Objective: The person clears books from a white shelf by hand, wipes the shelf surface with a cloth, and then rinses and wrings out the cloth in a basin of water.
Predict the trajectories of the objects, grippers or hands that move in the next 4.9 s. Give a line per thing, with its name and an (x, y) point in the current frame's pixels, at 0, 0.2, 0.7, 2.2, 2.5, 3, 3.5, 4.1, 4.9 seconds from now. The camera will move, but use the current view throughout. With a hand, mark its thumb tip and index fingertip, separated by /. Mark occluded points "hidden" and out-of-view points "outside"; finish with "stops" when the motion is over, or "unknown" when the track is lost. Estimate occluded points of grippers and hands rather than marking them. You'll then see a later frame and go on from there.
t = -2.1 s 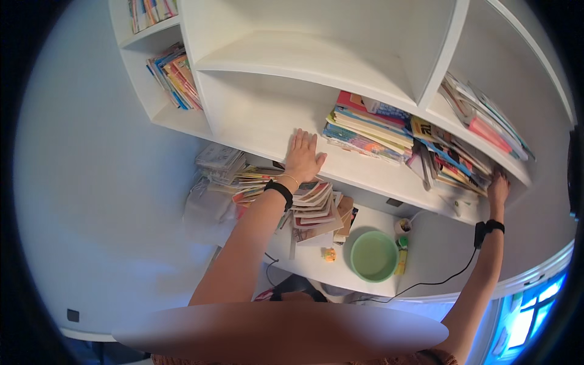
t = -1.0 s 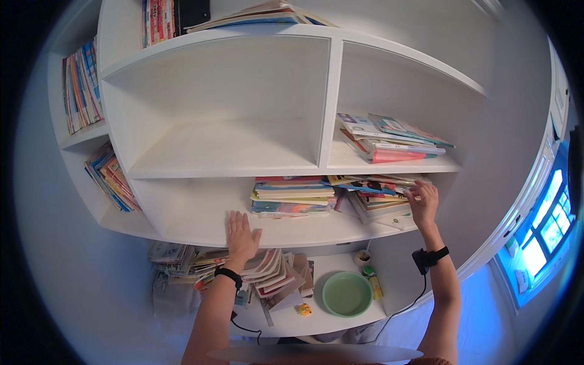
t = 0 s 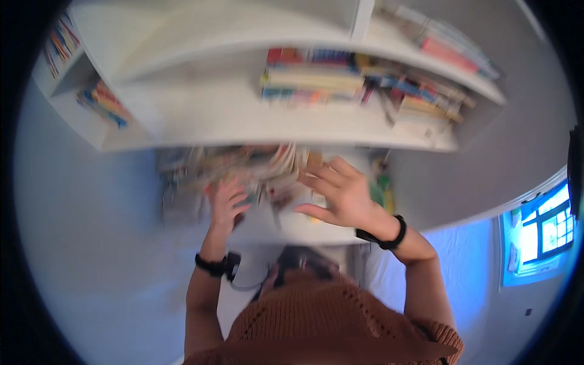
white plastic bag: (182, 203) (182, 203) (182, 203) (182, 203) (182, 203) (175, 224) (174, 236) (179, 231) (147, 199)
left hand: (221, 183)/(237, 180) (232, 223)/(246, 206) (198, 244)/(211, 234) (184, 262)/(193, 260) (184, 241)/(189, 246) (185, 217)/(182, 213) (183, 222)/(181, 219) (186, 238)/(189, 237) (137, 195)/(135, 194)
right hand: (303, 208)/(305, 179) (231, 254)/(223, 226) (348, 244)/(351, 239) (248, 224)/(245, 217) (259, 261)/(258, 256) (238, 226)/(239, 223) (175, 214)/(179, 216) (204, 256)/(202, 253) (246, 240)/(247, 240)

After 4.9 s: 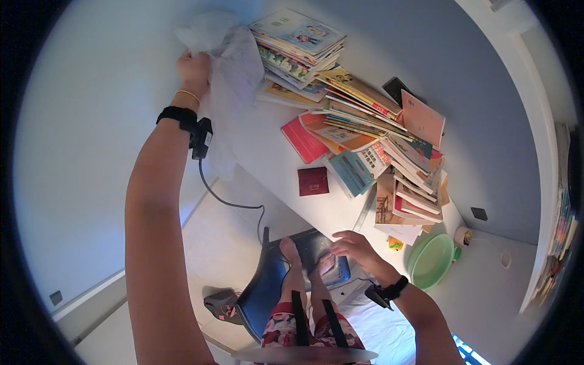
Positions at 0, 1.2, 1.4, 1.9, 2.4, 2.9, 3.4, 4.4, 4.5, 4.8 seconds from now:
white plastic bag: (224, 73) (200, 122) stops
orange workbooks: (338, 135) (330, 118) (362, 92) (415, 94) (350, 192) (277, 154) (276, 151) (276, 156) (273, 156) (255, 113)
bunch of books with brown notebook and yellow calligraphy sheet: (360, 93) (360, 93) (360, 93) (360, 93) (360, 93) (360, 93) (362, 92) (310, 121) (297, 132) (271, 151)
left hand: (207, 56)/(205, 51) (291, 163)/(272, 137) (284, 183)/(265, 158) unknown
right hand: (338, 242)/(334, 236) (339, 125)/(335, 116) (384, 84)/(382, 84) (438, 89)/(435, 85) (393, 214)/(392, 207) (348, 165)/(343, 143) (372, 107)/(374, 93) (357, 167)/(358, 152) (342, 173)/(338, 157) (282, 185)/(275, 177)

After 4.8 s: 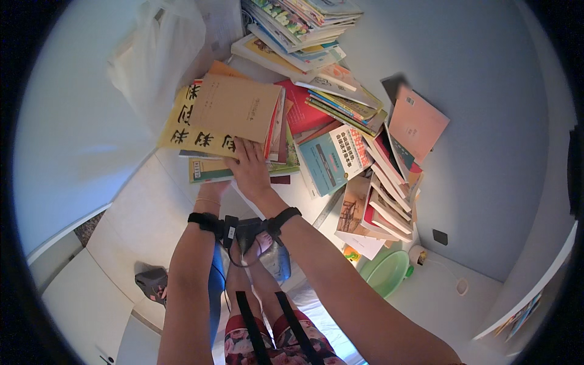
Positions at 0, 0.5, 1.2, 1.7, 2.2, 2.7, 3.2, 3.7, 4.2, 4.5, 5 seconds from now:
bunch of books with brown notebook and yellow calligraphy sheet: (230, 119) (233, 120) (225, 120) (246, 164) (261, 161) (266, 157) (266, 149) (267, 146) (262, 137) (255, 135) (321, 173)
bunch of books with yellow math workbook: (345, 109) (337, 91) (392, 61) (209, 121) (222, 132) (217, 129) (221, 120) (227, 129) (230, 127) (228, 127) (237, 134)
bunch of books with teal and white cover: (388, 160) (388, 160) (388, 160) (388, 160) (393, 133) (398, 133) (338, 71) (360, 111) stops
bunch of books with pastel illustrated cover: hidden hidden hidden (396, 156) (396, 156) (396, 156) (396, 156) (407, 140) (361, 91) (339, 88) (339, 88)
stack of books with beige storybook cover: (388, 212) (388, 212) (388, 212) (388, 212) (388, 212) (388, 212) (388, 212) (388, 212) (388, 212) (382, 188) (381, 189)
left hand: (206, 148)/(221, 138) (183, 168)/(200, 158) (204, 162)/(211, 159) (191, 164)/(199, 159) (176, 158)/(198, 149) (202, 154)/(211, 150) (199, 154)/(213, 153) (196, 154)/(209, 153) (191, 154)/(203, 152) (183, 161)/(194, 159) (354, 195)/(341, 190)
right hand: (234, 164)/(227, 153) (358, 104)/(355, 92) (385, 96)/(398, 67) (276, 169)/(263, 142) (394, 147)/(407, 125) (414, 152)/(423, 134) (342, 120)/(354, 89) (417, 158)/(423, 145) (382, 133)/(401, 112) (390, 203)/(407, 200) (387, 215)/(387, 218)

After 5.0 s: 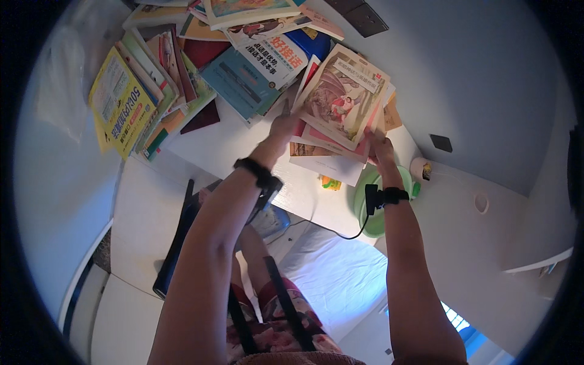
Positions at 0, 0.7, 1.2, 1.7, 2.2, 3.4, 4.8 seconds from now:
stack of books with beige storybook cover: (342, 99) (407, 91) (329, 46) (202, 13) stops
green textbook: hidden hidden (308, 106) (308, 106) (296, 143) hidden hidden
white science workbook: hidden hidden (360, 106) (351, 94) (355, 95) outside outside
stack of brown paper notebooks: (391, 114) (391, 114) (391, 114) (391, 114) (391, 114) (391, 114) (402, 97)
left hand: (307, 114)/(297, 114) (395, 108)/(386, 88) outside (210, 62)/(197, 51) (262, 153)/(254, 142) (184, 35)/(194, 33) (312, 124)/(301, 121)
right hand: (368, 131)/(372, 137) (410, 136)/(408, 124) (400, 17)/(402, 3) (371, 130)/(368, 132) (375, 109)/(374, 106) (368, 142)/(356, 147) (440, 109)/(431, 121)

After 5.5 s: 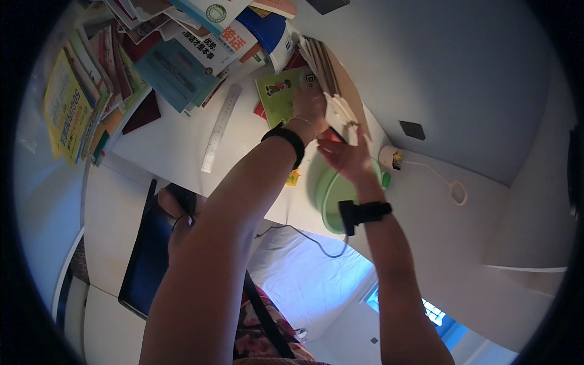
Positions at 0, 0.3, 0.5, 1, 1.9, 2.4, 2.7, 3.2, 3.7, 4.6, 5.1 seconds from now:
stack of brown paper notebooks: (336, 87) (329, 106) stops
orange cloth: hidden (272, 124) (206, 163) outside hidden hidden hidden hidden hidden hidden hidden
left hand: (332, 112)/(324, 86) (265, 117)/(264, 122) (166, 140)/(190, 142) unknown
right hand: (362, 123)/(327, 132) (333, 137)/(302, 147) (320, 168)/(301, 167) outside unknown

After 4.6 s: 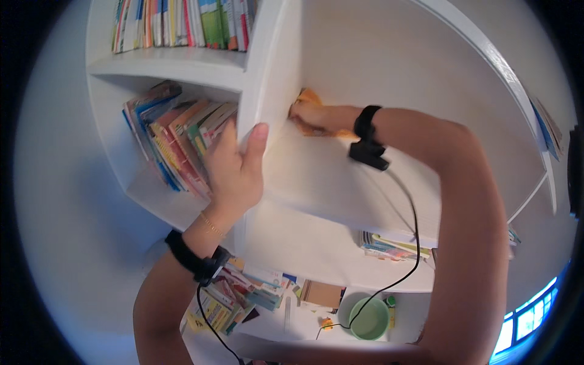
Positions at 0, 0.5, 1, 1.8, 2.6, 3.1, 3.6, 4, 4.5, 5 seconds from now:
orange cloth: (312, 111) (299, 149) (347, 186) (315, 161) (436, 221) (343, 154) (320, 123) (309, 171) (325, 123) (435, 171)
left hand: (267, 126)/(257, 119) (258, 117)/(250, 114) (255, 115)/(244, 116) (251, 117)/(242, 121) (257, 118)/(248, 116) (257, 120)/(246, 124) (260, 126)/(250, 123) (259, 125)/(248, 122) (263, 126)/(252, 126) (252, 118)/(243, 117)
right hand: (296, 111)/(312, 125) (283, 172)/(273, 153) (386, 153)/(357, 145) (293, 168)/(297, 142) (422, 220)/(418, 204) (324, 162)/(317, 151) (300, 110)/(301, 109) (308, 202)/(287, 185) (313, 114)/(304, 111) (426, 163)/(426, 176)

